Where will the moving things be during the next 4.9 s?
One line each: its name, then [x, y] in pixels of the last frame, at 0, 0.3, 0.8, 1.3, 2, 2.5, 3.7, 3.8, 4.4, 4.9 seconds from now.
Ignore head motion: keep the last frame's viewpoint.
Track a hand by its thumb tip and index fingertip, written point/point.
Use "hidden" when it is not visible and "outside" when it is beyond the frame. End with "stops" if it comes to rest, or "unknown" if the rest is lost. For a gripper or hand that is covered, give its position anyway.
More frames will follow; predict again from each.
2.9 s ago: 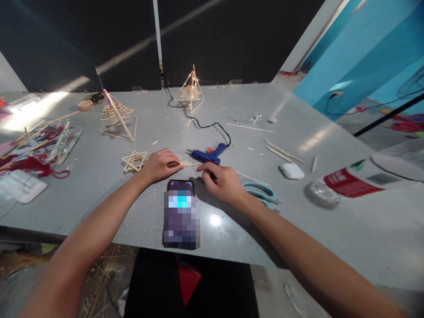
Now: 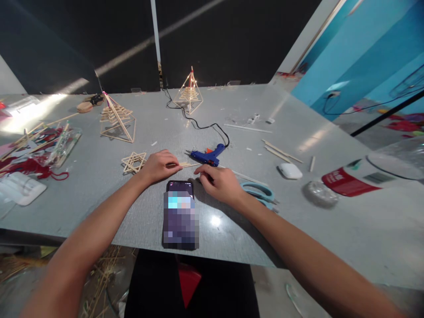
right hand: [202, 175]/[196, 174] [202, 175]/[195, 174] [202, 175]/[195, 174] [202, 176]/[195, 175] [202, 176]/[195, 174] [202, 176]/[196, 175] [191, 216]/[181, 177] [190, 204]/[182, 179] [204, 188]/[197, 200] [204, 194]/[198, 205]

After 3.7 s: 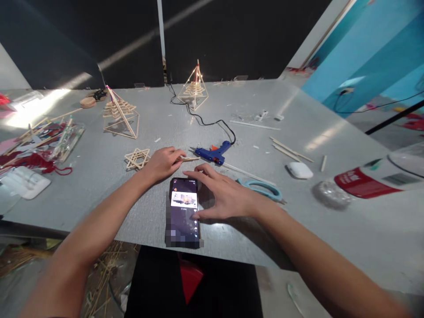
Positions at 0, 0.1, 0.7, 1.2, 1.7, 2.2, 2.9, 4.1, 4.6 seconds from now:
right hand: [195, 214]/[184, 173] [194, 201]/[186, 176] [210, 186]/[202, 198] [209, 192]/[202, 203] [206, 195]/[205, 208] [203, 198]/[205, 209] [204, 223]/[190, 214] [204, 200]/[192, 204] [205, 201]/[193, 205]

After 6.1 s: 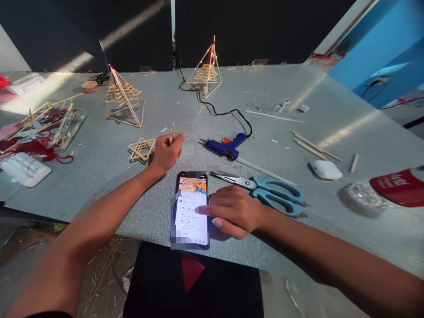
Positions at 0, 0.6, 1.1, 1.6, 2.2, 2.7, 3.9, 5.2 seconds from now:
bundle of short wooden sticks: [172, 135] [168, 139] [162, 136] [168, 141] [166, 143] [167, 140] [169, 141] [171, 142]
left hand: [187, 133]/[174, 150] [183, 131]/[175, 149] [177, 122]/[169, 145] [169, 123]/[168, 142] [167, 119]/[164, 140] [170, 119]/[170, 138] [176, 122]/[173, 138] [176, 126]/[178, 131]
right hand: [216, 222]/[197, 213] [215, 225]/[198, 217] [208, 199]/[198, 196] [210, 199]/[197, 192] [215, 225]/[199, 216] [214, 224]/[199, 215] [211, 227]/[194, 214] [211, 215]/[195, 206]

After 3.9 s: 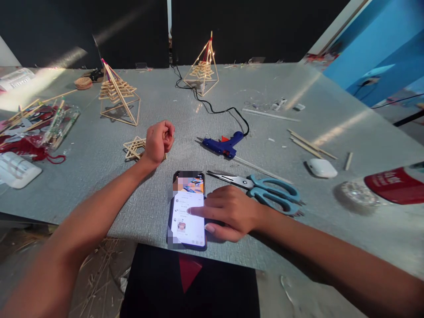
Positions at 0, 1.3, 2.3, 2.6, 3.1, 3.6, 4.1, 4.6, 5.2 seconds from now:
left hand: [171, 120]/[169, 136] [171, 124]/[173, 130] [169, 123]/[174, 130] [170, 121]/[176, 131] [170, 122]/[177, 134] [168, 121]/[174, 133] [169, 118]/[172, 143] [169, 122]/[173, 136] [175, 125]/[177, 144]
right hand: [208, 228]/[190, 215] [208, 216]/[191, 207] [209, 197]/[196, 189] [213, 222]/[201, 218] [211, 228]/[194, 216] [210, 225]/[195, 216] [207, 222]/[193, 213] [204, 192]/[195, 183] [209, 202]/[199, 199]

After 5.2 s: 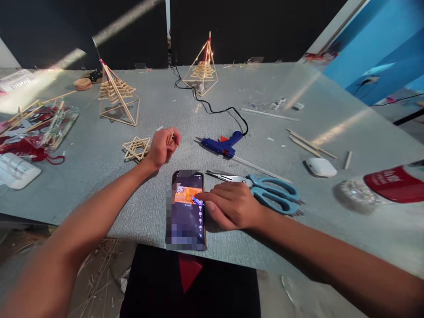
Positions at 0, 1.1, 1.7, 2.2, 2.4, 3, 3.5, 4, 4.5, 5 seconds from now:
bundle of short wooden sticks: [169, 141] [162, 140] [161, 143] stops
left hand: [173, 125]/[176, 144] [165, 121]/[169, 136] [164, 121]/[166, 126] [166, 121]/[167, 129] [167, 123]/[166, 129] [168, 121]/[167, 129] [170, 126]/[170, 131] stops
right hand: [207, 202]/[197, 199] [214, 224]/[202, 220] [213, 231]/[197, 220] [208, 210]/[191, 202] [208, 208]/[193, 204] [217, 220]/[204, 220] stops

